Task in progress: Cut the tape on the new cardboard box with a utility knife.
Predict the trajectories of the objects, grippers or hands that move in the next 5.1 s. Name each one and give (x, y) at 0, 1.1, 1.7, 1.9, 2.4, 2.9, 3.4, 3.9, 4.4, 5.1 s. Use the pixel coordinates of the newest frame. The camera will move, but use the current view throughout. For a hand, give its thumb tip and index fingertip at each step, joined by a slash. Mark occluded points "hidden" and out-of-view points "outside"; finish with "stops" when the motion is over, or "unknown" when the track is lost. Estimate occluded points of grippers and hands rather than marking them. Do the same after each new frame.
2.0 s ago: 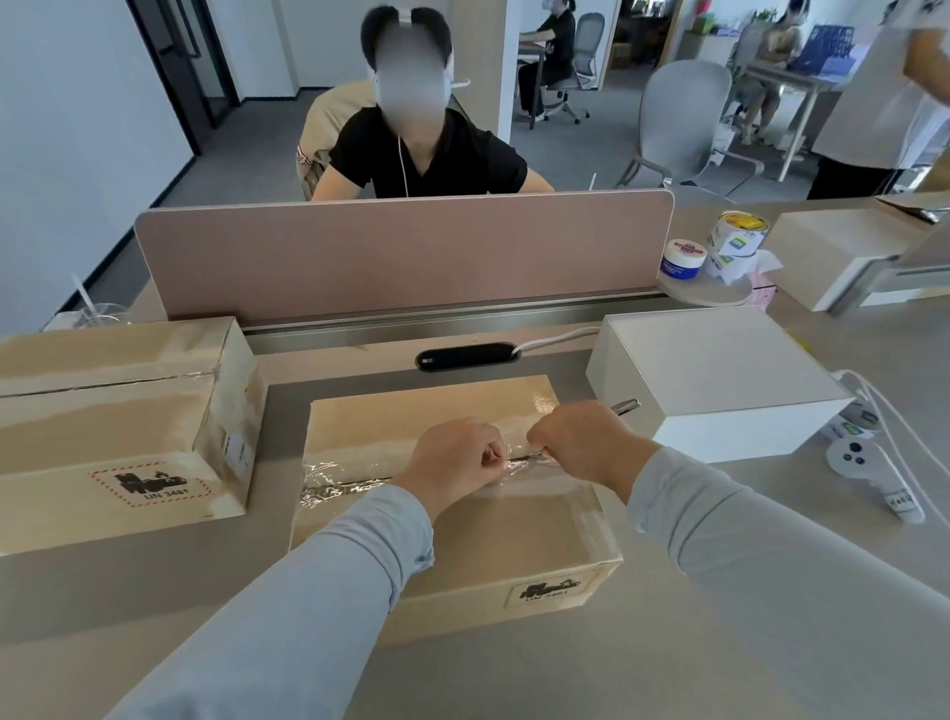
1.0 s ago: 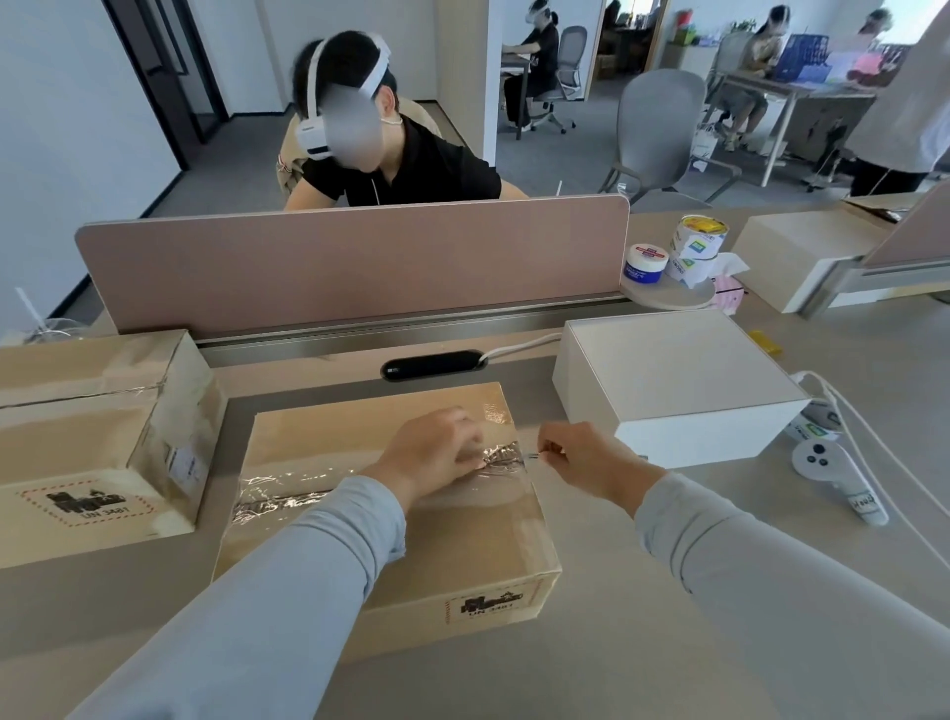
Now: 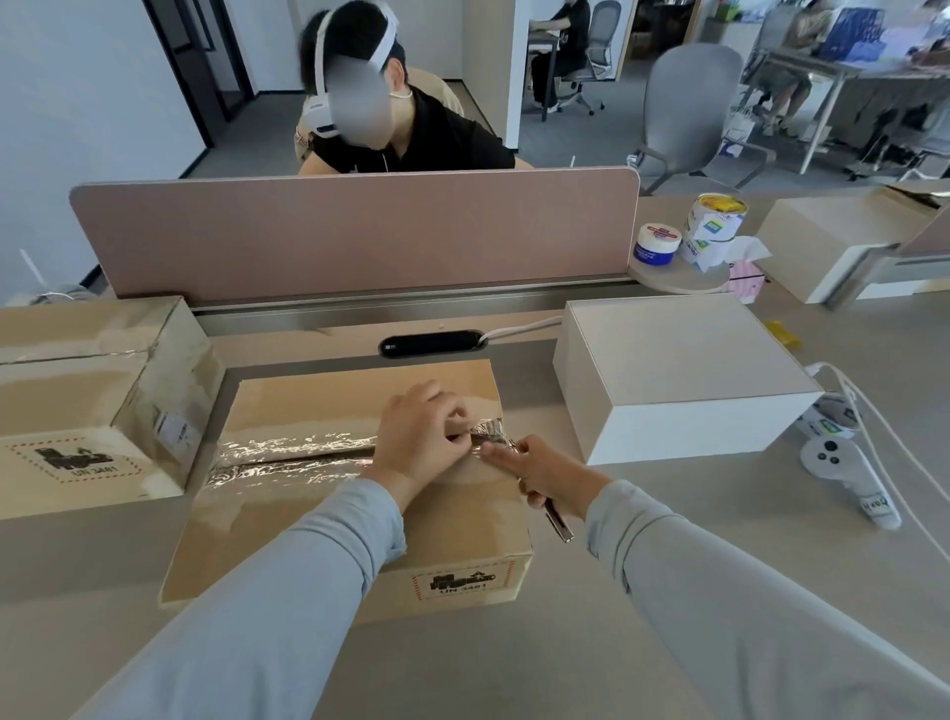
brown cardboard box: (353, 493) (356, 489) (356, 493) (357, 493) (360, 493) (359, 492) (355, 492) (360, 490) (378, 483) (347, 474)
slim metal utility knife: (537, 490) (553, 418) (555, 424) (559, 415) (533, 408) (541, 416) (549, 416) (560, 433) (545, 429) (499, 394)
left hand: (461, 446)/(461, 430) (462, 430)/(462, 432) (462, 438)/(453, 432) (472, 446)/(445, 442) (450, 423)/(435, 439) (481, 434)/(476, 437) (484, 436)/(476, 440) (483, 429)/(472, 437) (446, 414)/(441, 372) (389, 404)/(384, 357)
right hand: (476, 443)/(509, 461) (512, 411)/(516, 426) (524, 422)/(531, 434) (526, 386)/(532, 416) (483, 426)/(514, 413) (504, 409)/(524, 426) (504, 435)/(519, 435) (523, 437)/(540, 451) (481, 440)/(517, 433) (466, 382)/(475, 380)

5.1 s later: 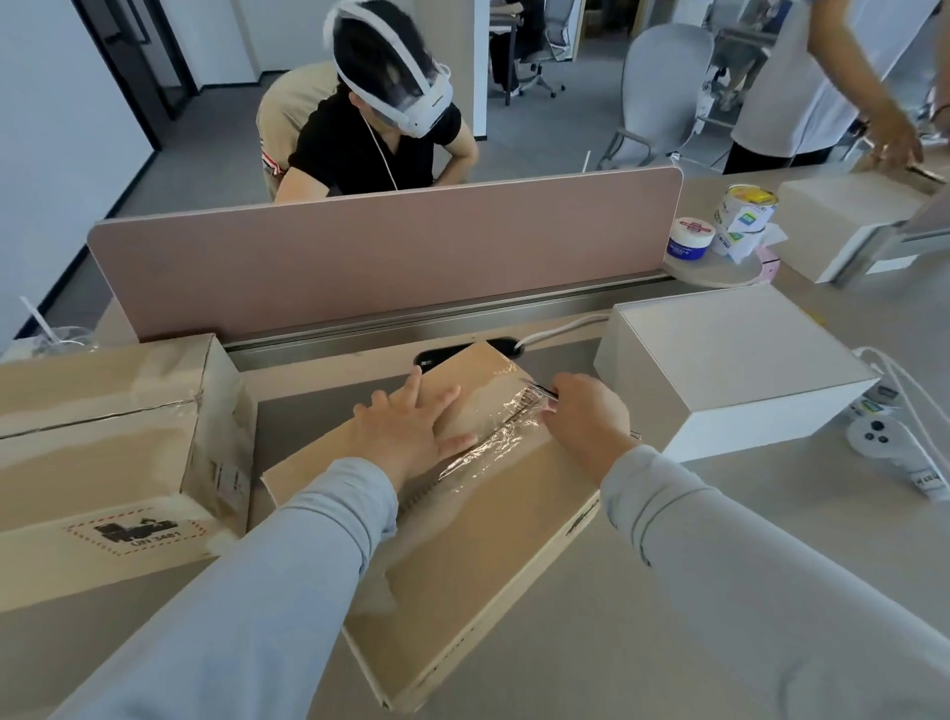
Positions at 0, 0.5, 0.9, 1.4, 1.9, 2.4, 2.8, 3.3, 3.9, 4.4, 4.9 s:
brown cardboard box: (438, 512) (439, 576) (502, 714) outside (478, 674) (418, 532) (423, 513) (424, 516) (416, 509) stops
slim metal utility knife: (585, 413) (531, 489) (646, 622) (746, 677) (657, 555) (559, 433) (561, 436) (582, 451) (615, 441) (597, 426) (591, 426)
left hand: (475, 435)/(454, 383) (400, 488)/(361, 449) (424, 686)/(338, 655) outside/(498, 697) (527, 649)/(510, 653) (496, 491)/(476, 477) (504, 454)/(489, 417) (496, 458)/(491, 418) (510, 456)/(514, 447) (515, 450)/(517, 446) (515, 449)/(518, 444)
right hand: (548, 404)/(556, 400) (508, 489)/(508, 483) (624, 627)/(611, 606) (704, 673)/(727, 632) (614, 554)/(639, 532) (520, 423)/(528, 404) (508, 438)/(539, 385) (520, 466)/(543, 442) (586, 412)/(584, 434) (567, 418)/(572, 424) (559, 432)/(565, 438)

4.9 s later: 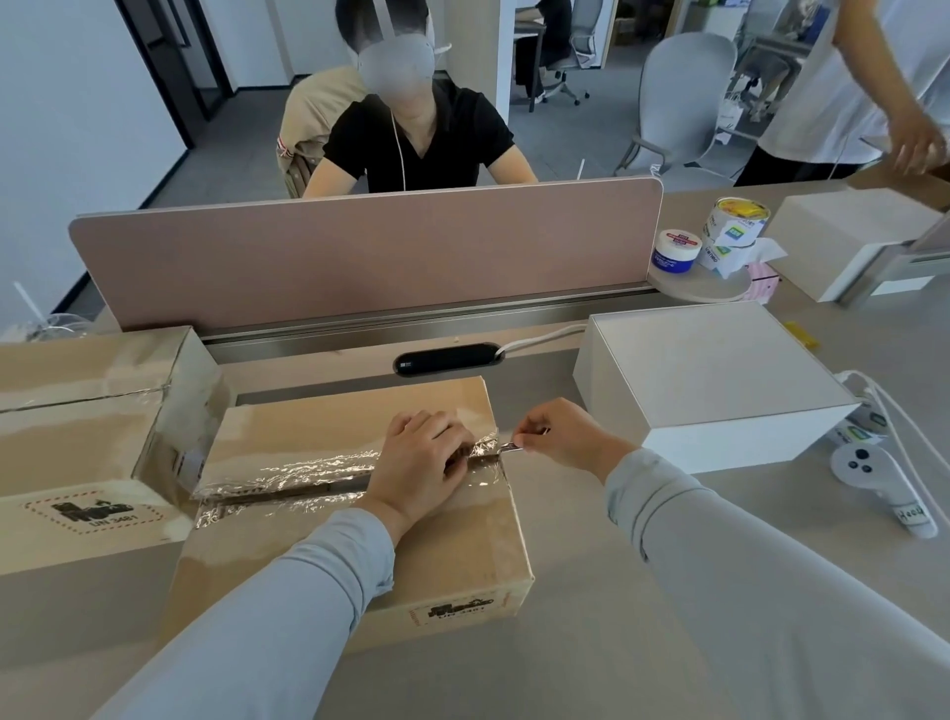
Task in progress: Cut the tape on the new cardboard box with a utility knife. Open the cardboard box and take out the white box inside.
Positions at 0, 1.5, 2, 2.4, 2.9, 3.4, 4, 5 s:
brown cardboard box: (353, 511) (355, 519) (355, 518) (356, 517) (358, 516) (354, 524) (359, 531) (367, 507)
slim metal utility knife: (543, 436) (538, 443) (545, 435) (554, 454) (559, 500) (542, 540) (530, 543) (530, 543)
left hand: (459, 455)/(466, 450) (485, 459)/(481, 463) (482, 454)/(474, 457) (482, 459)/(473, 466) (444, 446)/(425, 408) (454, 464)/(424, 410) (385, 498)/(381, 499) (322, 429)/(307, 386)
right hand: (512, 440)/(515, 447) (511, 436)/(523, 453) (504, 441)/(511, 452) (511, 457)/(522, 465) (540, 477)/(544, 486) (531, 528)/(522, 520) (493, 424)/(502, 439) (401, 411)/(412, 373)

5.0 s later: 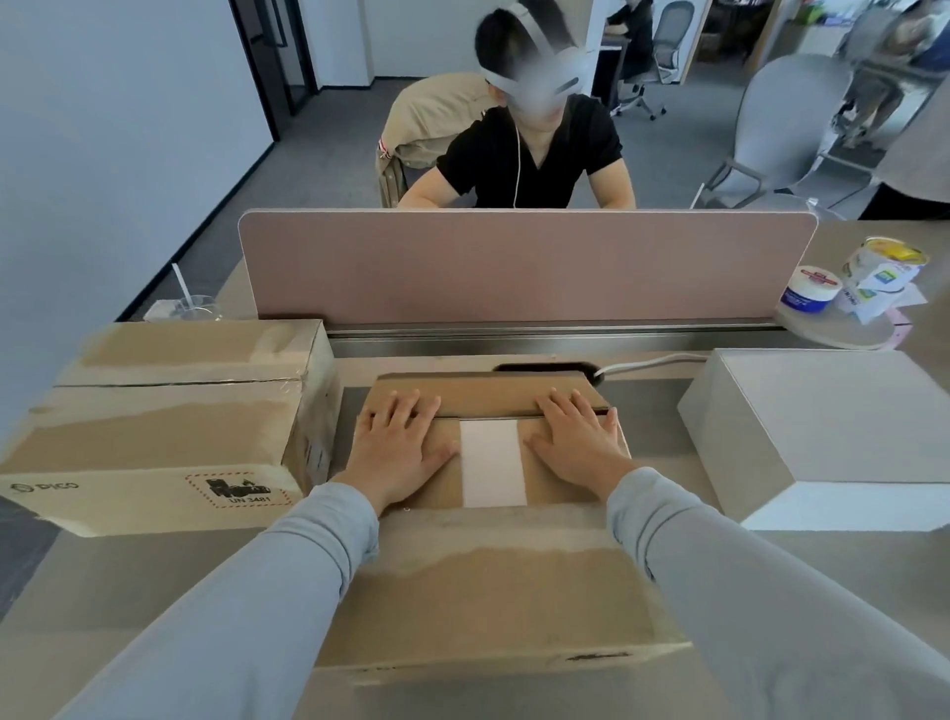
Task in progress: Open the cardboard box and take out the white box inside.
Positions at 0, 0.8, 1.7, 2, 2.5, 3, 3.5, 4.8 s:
brown cardboard box: (490, 523) (489, 510) (484, 529) (480, 529) (469, 560) (469, 553) (468, 562) (468, 551)
left hand: (454, 438)/(436, 393) (477, 491)/(454, 509) outside/(487, 710) (472, 702)/(438, 655) (456, 703)/outside (450, 660)/(398, 590) (308, 586)/(321, 568) (382, 580)/(308, 569)
right hand: (529, 429)/(537, 391) (528, 488)/(537, 497) outside (573, 701)/(563, 633) outside (520, 661)/(506, 583) (604, 585)/(554, 554) (585, 559)/(632, 528)

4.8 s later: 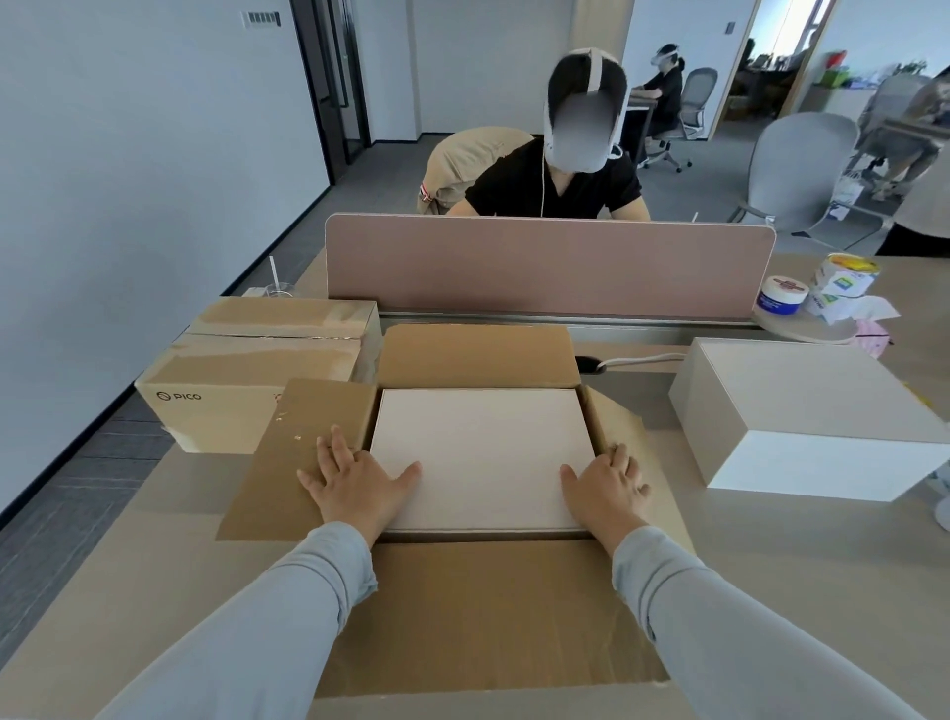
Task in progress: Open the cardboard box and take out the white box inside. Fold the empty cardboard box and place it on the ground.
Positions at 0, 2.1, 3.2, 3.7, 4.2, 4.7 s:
brown cardboard box: (481, 490) (476, 460) stops
white box: (479, 460) (804, 389) (812, 358) (814, 354) (851, 348) (851, 348)
left hand: (416, 461)/(362, 458) (719, 340)/(730, 347) (774, 313)/(773, 322) (806, 314)/(795, 311) (640, 359)/(631, 363) (437, 467)/(444, 461)
right hand: (569, 464)/(609, 451) outside outside outside (773, 346)/(756, 331) (592, 471)/(585, 452)

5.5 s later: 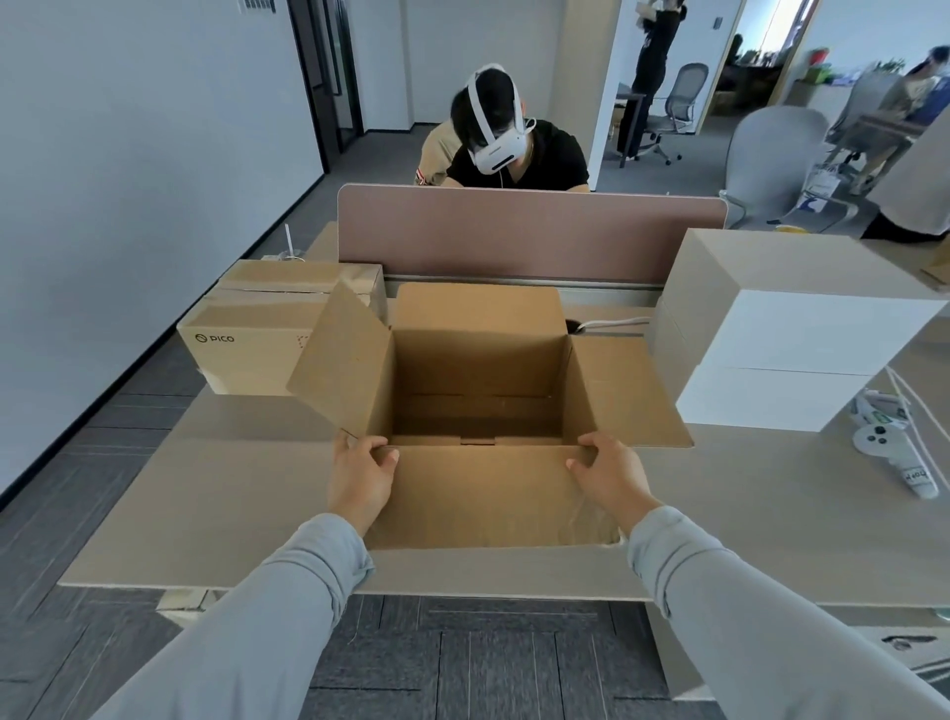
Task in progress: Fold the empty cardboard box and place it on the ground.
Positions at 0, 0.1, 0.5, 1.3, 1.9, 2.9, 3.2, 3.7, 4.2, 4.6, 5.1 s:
left hand: (391, 447)/(383, 439) (391, 451)/(385, 441) (387, 459)/(396, 444) (357, 386)/(377, 411) (404, 350)/(377, 332) (379, 303)/(403, 324) (412, 350)/(392, 329) (442, 344)/(440, 331) (450, 358)/(435, 331) (449, 342)/(435, 330) (403, 366)/(375, 345)
right hand: (572, 458)/(579, 436) (573, 460)/(578, 437) (584, 457)/(580, 448) (603, 425)/(592, 408) (533, 372)/(549, 347) (578, 346)/(575, 347) (567, 344)/(568, 357) (531, 345)/(529, 345) (515, 362)/(527, 333) (517, 344)/(534, 319) (535, 357)/(549, 338)

